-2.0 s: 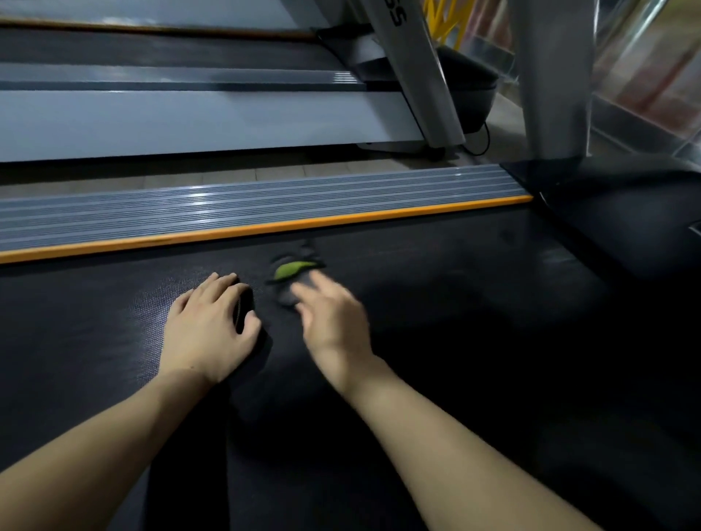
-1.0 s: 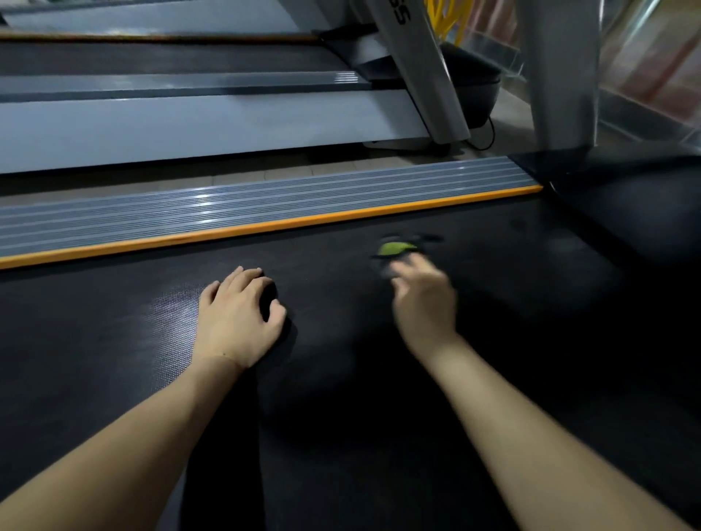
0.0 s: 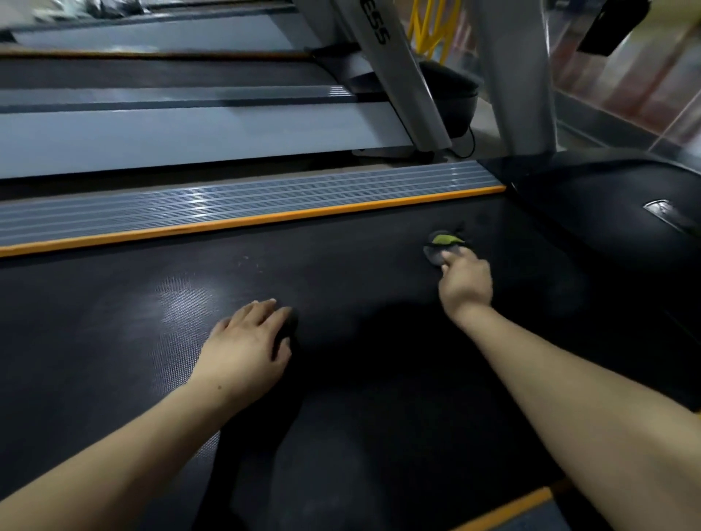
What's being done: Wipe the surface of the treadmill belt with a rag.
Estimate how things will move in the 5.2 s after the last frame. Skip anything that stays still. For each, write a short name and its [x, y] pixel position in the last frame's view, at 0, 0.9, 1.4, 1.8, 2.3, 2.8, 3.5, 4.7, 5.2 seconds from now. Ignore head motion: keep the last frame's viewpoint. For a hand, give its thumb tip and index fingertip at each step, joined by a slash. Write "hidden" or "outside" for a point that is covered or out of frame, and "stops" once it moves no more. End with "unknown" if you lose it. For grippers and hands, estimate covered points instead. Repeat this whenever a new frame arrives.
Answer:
dark gray and green rag: [444, 246] [333, 293] [318, 304] [390, 287] [455, 291] [455, 293] [384, 322] [371, 349] [446, 357]
left hand: [286, 341]/[287, 309] [286, 352]/[278, 334] [286, 355]/[282, 327] [305, 375]/[301, 343] [302, 399]/[294, 355] [309, 405]/[293, 352] [302, 407]/[294, 351] [301, 409]/[292, 354] [312, 466]/[311, 408]
right hand: [450, 266]/[446, 255] [357, 318]/[344, 304] [335, 330]/[325, 314] [396, 311]/[387, 300] [460, 317]/[453, 301] [469, 317]/[462, 301] [396, 357]/[385, 334] [374, 381]/[382, 351] [447, 383]/[458, 357]

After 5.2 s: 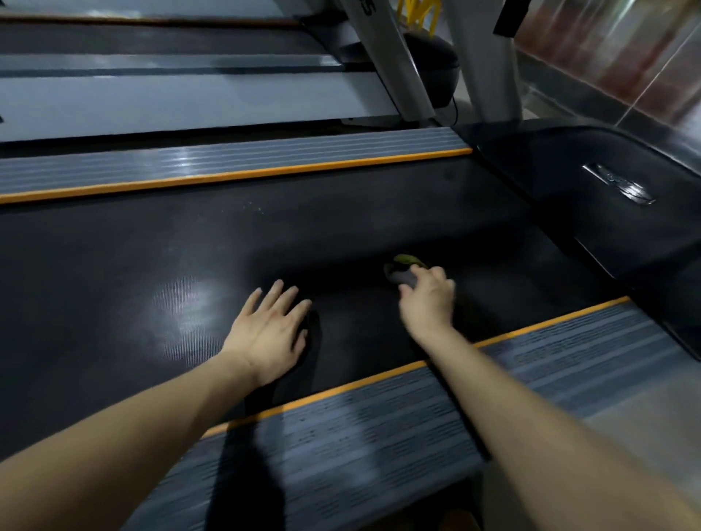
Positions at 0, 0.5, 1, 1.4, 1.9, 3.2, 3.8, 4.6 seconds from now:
dark gray and green rag: [404, 269] [426, 269] [428, 272] [336, 310] [342, 307] [380, 296] [220, 326] [243, 263]
left hand: [305, 327]/[304, 300] [282, 353]/[281, 337] [282, 358]/[281, 337] [282, 360]/[279, 337] [283, 361]/[278, 338] [279, 358]/[276, 335] [188, 369]/[187, 344] [171, 298]/[172, 279]
right hand: [404, 287]/[414, 270] [432, 286]/[442, 271] [438, 291]/[441, 273] [351, 329]/[349, 308] [354, 329]/[358, 310] [388, 316]/[396, 299] [229, 349]/[240, 327] [246, 280]/[258, 259]

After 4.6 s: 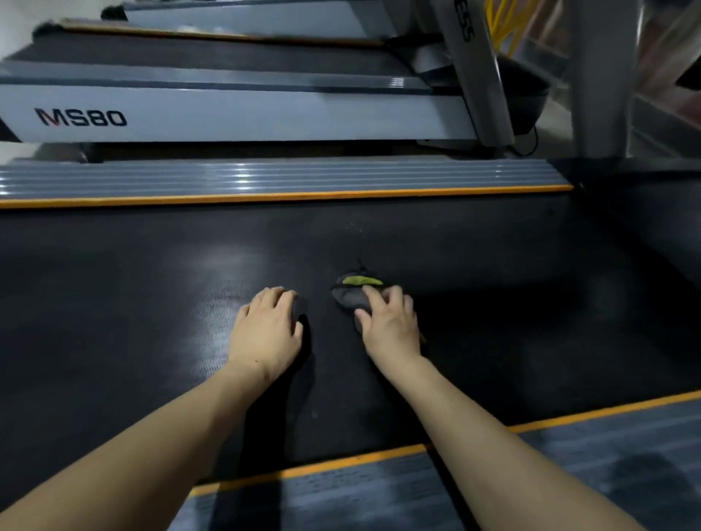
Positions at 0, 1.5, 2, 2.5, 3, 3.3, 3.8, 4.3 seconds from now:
dark gray and green rag: [357, 290] [287, 207] [350, 208] [327, 208] [233, 219] [356, 209] [329, 218] [249, 236]
left hand: [296, 319]/[294, 299] [244, 246]/[243, 239] [244, 249]/[243, 236] [238, 252]/[237, 235] [217, 255]/[218, 242] [218, 261]/[218, 253] [209, 267]/[210, 254] [211, 268]/[211, 252]
right hand: [360, 307]/[370, 288] [294, 221]/[293, 217] [360, 220]/[355, 215] [339, 222]/[333, 214] [244, 232]/[239, 228] [361, 221]/[360, 213] [339, 232]/[332, 222] [265, 251]/[257, 240]

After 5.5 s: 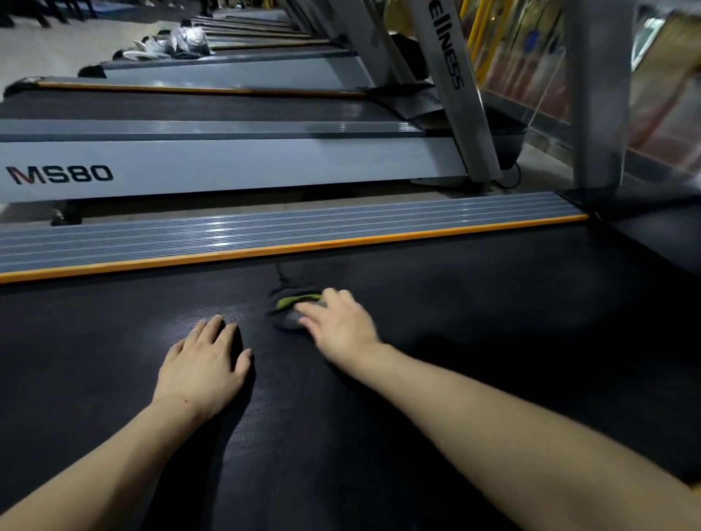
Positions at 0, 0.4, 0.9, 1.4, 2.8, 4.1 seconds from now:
dark gray and green rag: [294, 307] [351, 288] [418, 292] [347, 313] [432, 337] [439, 352]
left hand: [250, 348]/[236, 329] [246, 353]/[234, 338] [244, 360]/[232, 342] [240, 377]/[235, 358] [225, 460]/[218, 410] outside/[242, 467]
right hand: [305, 320]/[305, 311] [344, 303]/[352, 300] [421, 305]/[423, 299] [359, 331]/[358, 321] [440, 362]/[439, 344] [444, 379]/[441, 365]

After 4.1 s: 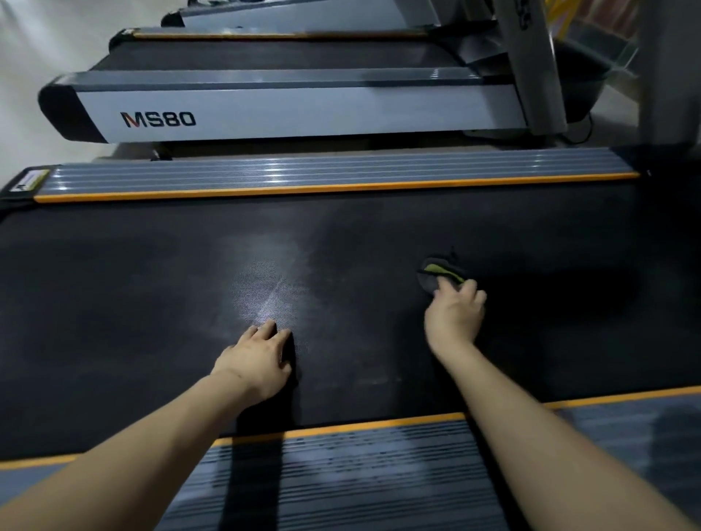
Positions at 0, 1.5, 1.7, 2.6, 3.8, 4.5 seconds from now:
dark gray and green rag: [441, 275] [338, 324] [420, 315] [431, 319] [305, 311] [336, 371]
left hand: [289, 360]/[289, 327] [306, 368]/[294, 341] [301, 380]/[297, 357] [278, 388]/[283, 366] [274, 382]/[272, 363] [275, 385]/[269, 363]
right hand: [442, 294]/[443, 285] [344, 346]/[340, 335] [431, 337]/[429, 325] [428, 344]/[430, 331] [318, 320]/[309, 313] [356, 387]/[340, 376]

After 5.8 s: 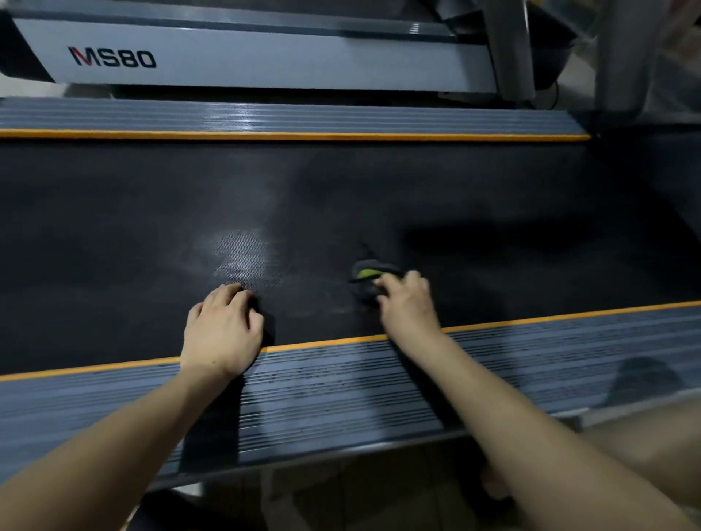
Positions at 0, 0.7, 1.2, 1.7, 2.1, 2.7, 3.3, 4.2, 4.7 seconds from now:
dark gray and green rag: [373, 279] [273, 291] [269, 262] [264, 247] [268, 173] [267, 150] [278, 144] [217, 142] [274, 145]
left hand: [249, 311]/[251, 302] [243, 313]/[239, 297] [198, 286]/[198, 271] [205, 253]/[209, 239] [206, 203]/[210, 191] [174, 188]/[180, 180] [149, 186]/[161, 178] [140, 191]/[152, 176] [141, 191]/[152, 177]
right hand: [382, 299]/[382, 287] [281, 305]/[276, 291] [273, 279]/[275, 263] [271, 263]/[272, 252] [273, 183]/[274, 181] [270, 154]/[273, 152] [282, 152]/[281, 151] [214, 151]/[216, 146] [277, 158]/[275, 155]

